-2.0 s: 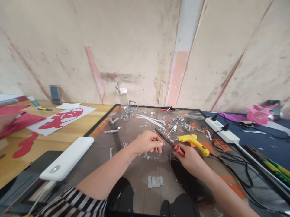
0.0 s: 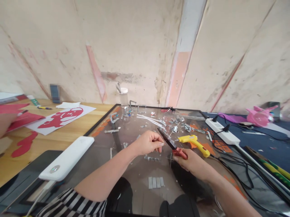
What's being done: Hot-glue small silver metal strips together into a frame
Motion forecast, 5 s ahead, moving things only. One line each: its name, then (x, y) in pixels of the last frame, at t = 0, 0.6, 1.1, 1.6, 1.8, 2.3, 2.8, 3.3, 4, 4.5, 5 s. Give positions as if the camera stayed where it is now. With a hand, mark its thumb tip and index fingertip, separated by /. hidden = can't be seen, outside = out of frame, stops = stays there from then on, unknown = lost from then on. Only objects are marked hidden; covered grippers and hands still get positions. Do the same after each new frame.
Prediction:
red-handled pliers: (174, 148) (177, 145) (180, 144) (178, 146) (179, 145) (177, 145) (175, 146) (176, 146) (175, 158) (171, 159) (184, 143)
long thin silver metal rod: (171, 133) (172, 132) (175, 134) (174, 133) (175, 133) (175, 132) (183, 121) (180, 127) (170, 132) (168, 131) (160, 126)
left hand: (166, 145)/(165, 148) (165, 146)/(165, 146) (165, 139)/(162, 140) (169, 141)/(167, 144) (170, 143)/(170, 147) (169, 142)/(166, 153) (167, 143)/(163, 152) (169, 143)/(169, 150) (167, 139)/(168, 143) (168, 140)/(169, 141) (164, 133)/(165, 133)
right hand: (174, 155)/(175, 158) (178, 151)/(178, 154) (180, 152)/(180, 153) (178, 153)/(178, 155) (180, 153)/(179, 154) (179, 153)/(178, 154) (180, 153)/(180, 155) (178, 153)/(178, 156) (179, 163)/(181, 167) (177, 167)/(178, 167) (174, 156)/(176, 153)

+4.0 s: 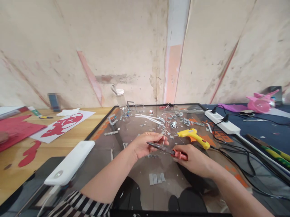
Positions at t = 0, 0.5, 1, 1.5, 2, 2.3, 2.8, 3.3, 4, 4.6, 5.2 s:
red-handled pliers: (173, 153) (170, 155) (180, 138) (180, 140) (179, 145) (178, 145) (179, 145) (186, 134) (186, 139) (184, 136) (195, 130)
long thin silver metal rod: (165, 128) (163, 128) (156, 123) (158, 118) (161, 118) (161, 118) (161, 120) (160, 119) (159, 119) (161, 120) (160, 122)
left hand: (163, 136)/(165, 139) (163, 136)/(165, 138) (160, 130)/(161, 130) (167, 134)/(167, 133) (169, 136)/(169, 136) (170, 137)/(169, 137) (168, 137)/(166, 137) (163, 135)/(162, 135) (160, 134)/(159, 134) (161, 134)/(159, 135) (158, 130)/(157, 133)
right hand: (177, 158)/(180, 161) (176, 161)/(176, 162) (170, 152)/(173, 148) (168, 151)/(171, 150) (167, 152)/(168, 150) (167, 152)/(167, 149) (167, 152)/(168, 148) (186, 140)/(183, 137) (193, 142)/(189, 139) (191, 144)/(185, 141) (187, 142)/(180, 135)

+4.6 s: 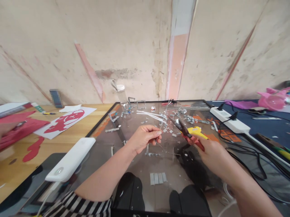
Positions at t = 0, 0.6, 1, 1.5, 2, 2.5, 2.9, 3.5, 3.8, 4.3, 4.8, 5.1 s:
red-handled pliers: (188, 135) (201, 129) (189, 135) (184, 138) (182, 140) (182, 142) (183, 141) (179, 142) (178, 142) stops
long thin silver metal rod: (164, 118) (162, 119) (161, 120) (163, 119) (163, 117) (164, 117) (165, 118) (171, 123) (172, 124) (174, 123) stops
left hand: (163, 133)/(161, 134) (160, 129)/(159, 131) (158, 128)/(158, 129) (159, 130)/(160, 131) (158, 131)/(159, 133) (160, 131)/(159, 135) (163, 132)/(160, 136) (167, 138)/(164, 140) (168, 139)/(165, 140) (168, 141)/(167, 141) stops
right hand: (195, 143)/(188, 140) (192, 142)/(184, 134) (198, 141)/(191, 131) (193, 143)/(186, 134) (189, 143)/(184, 139) (188, 145)/(182, 142) (188, 145)/(183, 142) (183, 149)/(177, 144) (181, 150)/(179, 152) (180, 151)/(183, 154) stops

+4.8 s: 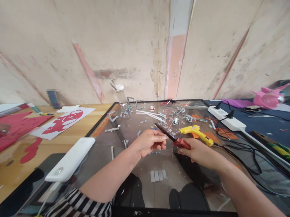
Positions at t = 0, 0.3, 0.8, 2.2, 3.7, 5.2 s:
right hand: (178, 151)/(183, 152) (179, 150)/(183, 152) (179, 149)/(181, 152) (177, 147)/(179, 149) (178, 146)/(178, 147) (174, 147)/(174, 149)

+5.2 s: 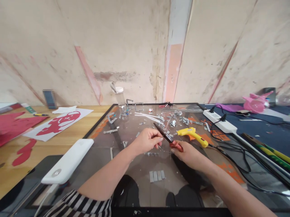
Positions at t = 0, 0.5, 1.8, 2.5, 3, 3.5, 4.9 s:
red-handled pliers: (171, 142) (171, 142) (184, 134) (173, 132) (179, 128) (177, 131) (175, 135)
long thin silver metal rod: (168, 125) (169, 125) (158, 130) (161, 133) (163, 133) (169, 128) (163, 129)
left hand: (165, 140)/(163, 143) (166, 140)/(163, 144) (160, 133)/(160, 134) (163, 135)/(164, 136) (166, 138)/(166, 138) (170, 138)/(170, 139) (164, 133)/(164, 134)
right hand: (172, 148)/(172, 150) (173, 148)/(173, 150) (182, 141)/(181, 142) (177, 138)/(178, 138) (174, 138)/(175, 137) (168, 141)/(170, 135) (166, 148)/(166, 137)

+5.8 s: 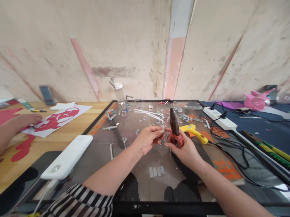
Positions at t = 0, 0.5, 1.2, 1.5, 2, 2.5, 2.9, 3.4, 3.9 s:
red-handled pliers: (176, 134) (176, 132) (183, 133) (181, 137) (177, 140) (176, 141) stops
long thin silver metal rod: (163, 125) (161, 120) (159, 119) (165, 122) (173, 129) stops
left hand: (167, 131)/(167, 131) (164, 130)/(162, 131) (159, 128)/(158, 129) (163, 133)/(162, 134) (167, 140)/(167, 141) stops
right hand: (166, 144)/(167, 133) (171, 140)/(169, 133) (188, 139)/(184, 138) (186, 142)/(180, 140) (181, 146)/(183, 151) (180, 148)/(183, 152) stops

